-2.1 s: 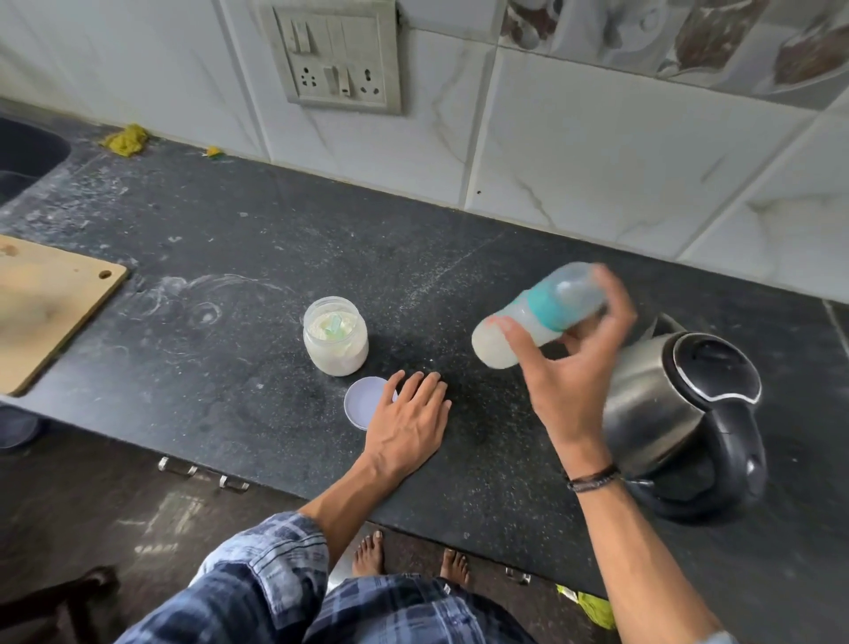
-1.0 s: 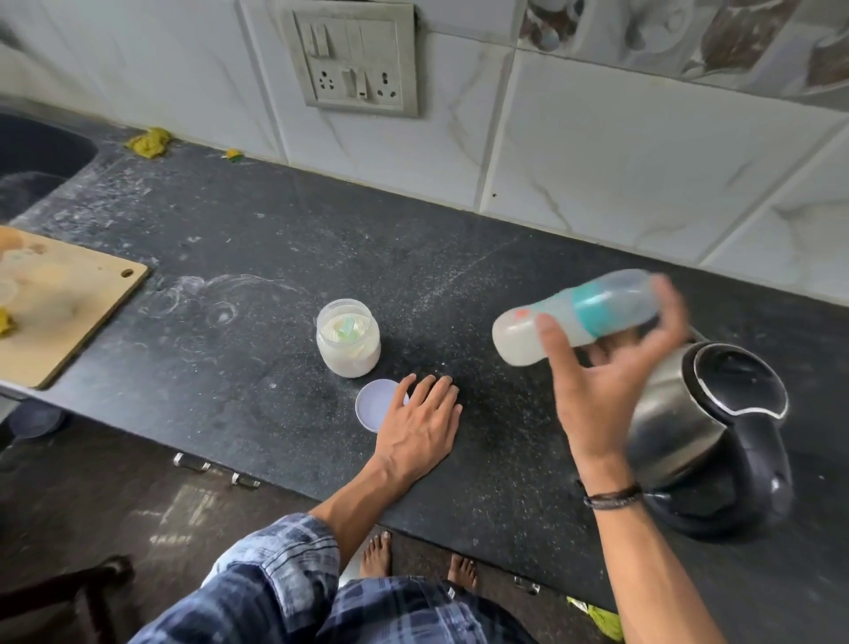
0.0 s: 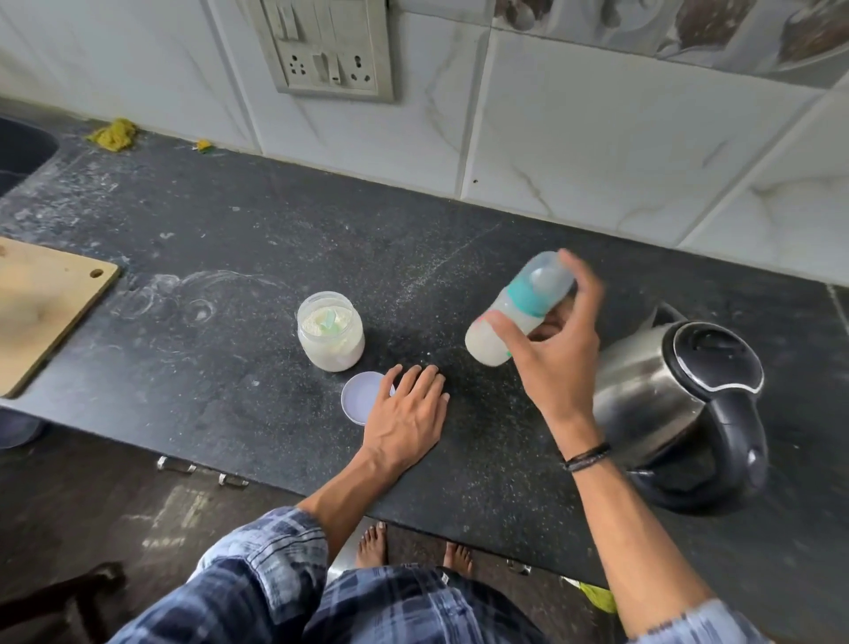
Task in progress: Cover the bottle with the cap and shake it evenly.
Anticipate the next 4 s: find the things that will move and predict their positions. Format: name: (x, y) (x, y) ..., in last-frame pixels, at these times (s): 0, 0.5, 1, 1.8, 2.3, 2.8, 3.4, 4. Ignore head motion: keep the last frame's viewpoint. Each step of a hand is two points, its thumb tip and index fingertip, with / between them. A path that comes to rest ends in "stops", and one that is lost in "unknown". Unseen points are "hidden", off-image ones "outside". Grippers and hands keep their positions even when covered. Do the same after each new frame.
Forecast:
baby bottle with teal collar and clear cap: (519, 307) (528, 298) (551, 299) (571, 291) (556, 309) (534, 309) (495, 332) (481, 350)
right hand: (497, 310)/(581, 254) (499, 301)/(595, 249) (512, 305)/(615, 264) (527, 300)/(636, 265) (521, 316)/(626, 280) (509, 312)/(600, 268) (471, 343)/(519, 291) (455, 373)/(495, 310)

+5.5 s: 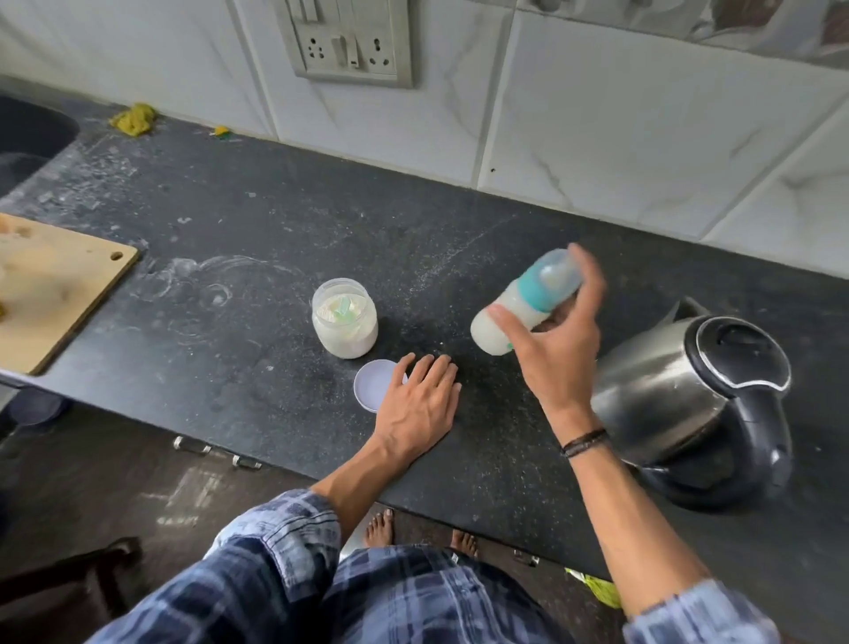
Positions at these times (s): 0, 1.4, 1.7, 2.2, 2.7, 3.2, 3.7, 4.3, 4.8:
baby bottle with teal collar and clear cap: (527, 300) (603, 268) (573, 274) (606, 265) (612, 255) (581, 261) (548, 277) (505, 340) (517, 319)
right hand: (500, 302)/(599, 245) (546, 271)/(662, 241) (526, 280)/(638, 237) (546, 271)/(664, 237) (563, 260)/(677, 231) (542, 262)/(656, 218) (516, 281)/(611, 223) (481, 354)/(515, 299) (487, 338)/(549, 273)

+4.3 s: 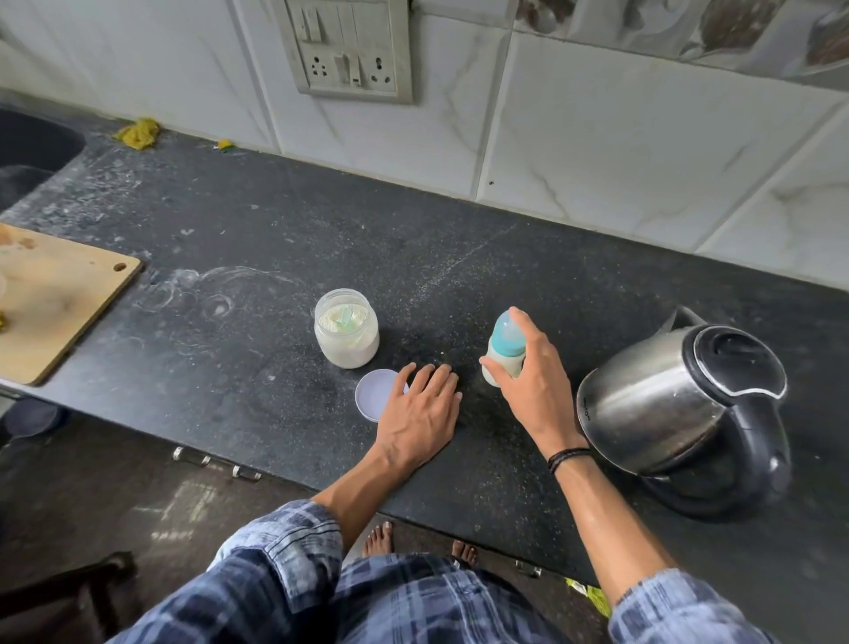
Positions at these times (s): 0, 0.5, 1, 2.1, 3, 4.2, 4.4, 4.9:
baby bottle with teal collar and clear cap: (505, 349) (517, 329) (582, 264) (632, 253) (584, 267) (587, 263) (667, 247) (641, 256)
right hand: (482, 364)/(514, 309) (488, 347)/(548, 283) (525, 281)/(652, 214) (558, 265)/(711, 212) (541, 272)/(668, 208) (556, 268)/(680, 199) (592, 250)/(748, 210) (581, 262)/(733, 215)

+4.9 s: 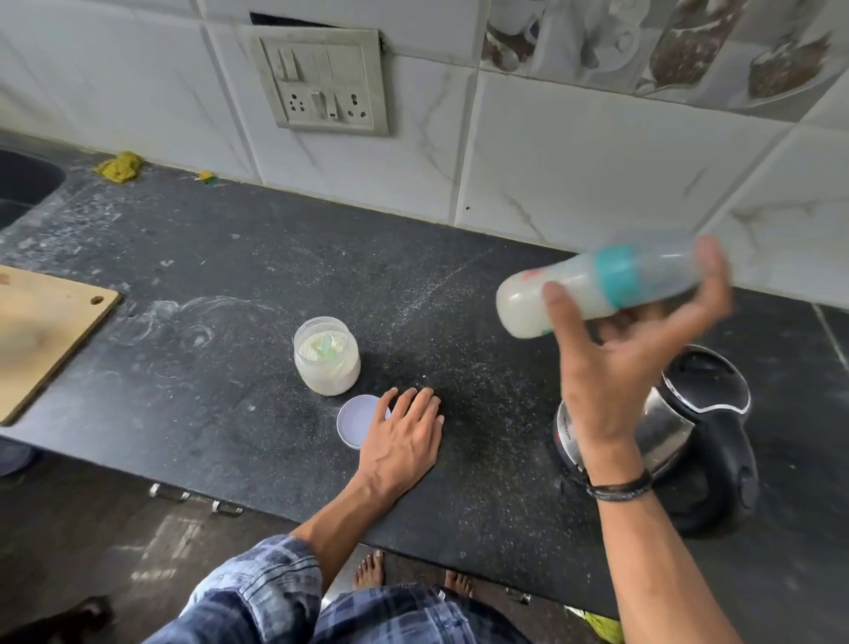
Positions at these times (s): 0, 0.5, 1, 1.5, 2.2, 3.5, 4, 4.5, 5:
baby bottle with teal collar and clear cap: (598, 283) (540, 301) (588, 286) (610, 283) (604, 283) (548, 277) (648, 252) (588, 274) (546, 295)
right hand: (543, 290)/(678, 244) (510, 307)/(613, 242) (533, 292)/(660, 248) (556, 288)/(694, 244) (547, 289)/(681, 250) (517, 278)/(624, 204) (575, 257)/(727, 225) (539, 282)/(673, 234) (518, 293)/(619, 221)

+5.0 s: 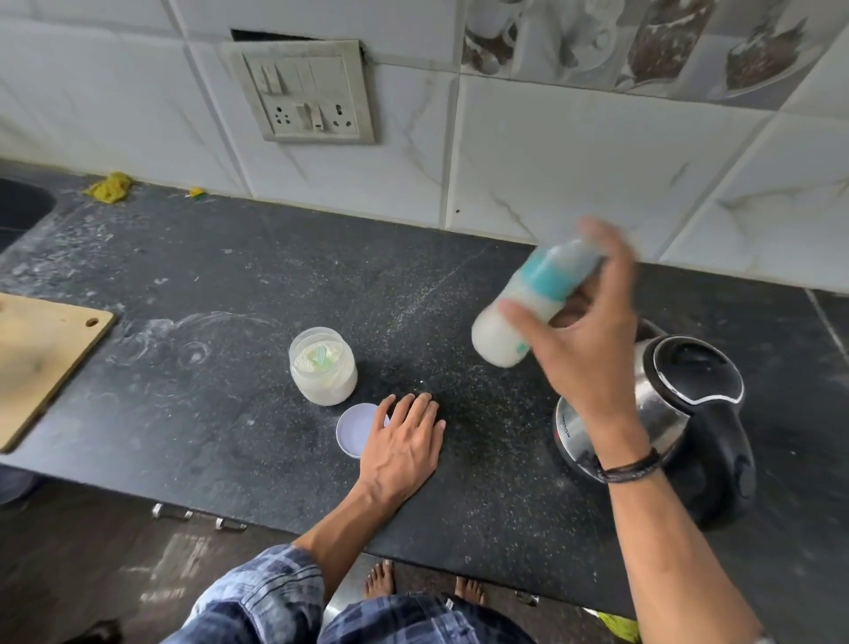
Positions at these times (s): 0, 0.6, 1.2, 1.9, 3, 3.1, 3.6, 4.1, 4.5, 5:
baby bottle with teal collar and clear cap: (535, 296) (540, 290) (540, 288) (511, 311) (581, 282) (517, 308) (592, 286) (541, 308) (591, 287) (536, 314)
right hand: (507, 295)/(602, 220) (512, 289)/(614, 223) (510, 287)/(614, 218) (482, 322)/(558, 245) (532, 291)/(655, 235) (491, 313)/(577, 236) (540, 294)/(666, 249) (512, 313)/(612, 254) (537, 296)/(664, 251) (509, 320)/(600, 257)

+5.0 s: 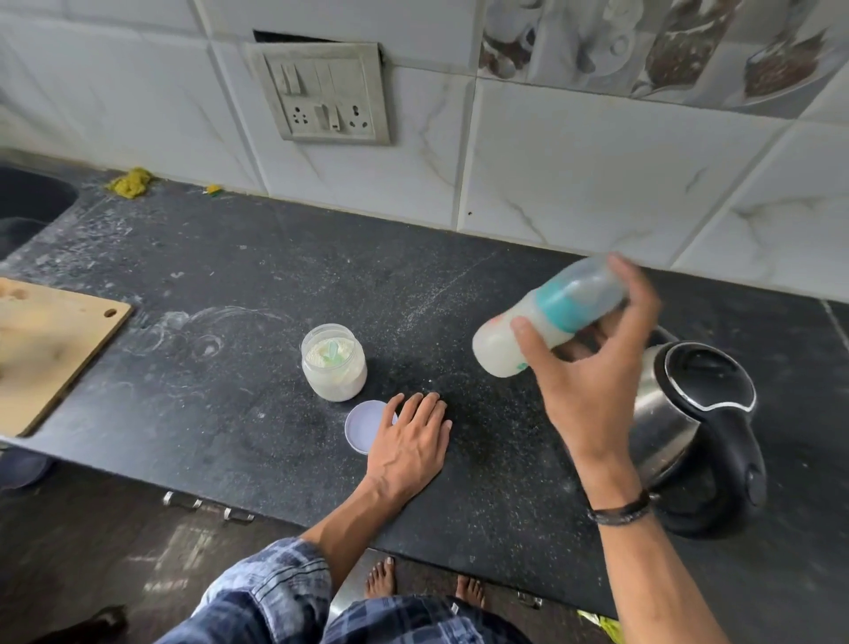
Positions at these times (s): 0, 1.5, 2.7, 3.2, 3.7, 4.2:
baby bottle with teal collar and clear cap: (548, 315) (533, 308) (501, 368) (498, 386) (502, 373) (606, 285)
right hand: (521, 320)/(614, 260) (510, 313)/(593, 240) (483, 381)/(511, 323) (481, 400)/(509, 346) (476, 390)/(526, 323) (547, 300)/(690, 251)

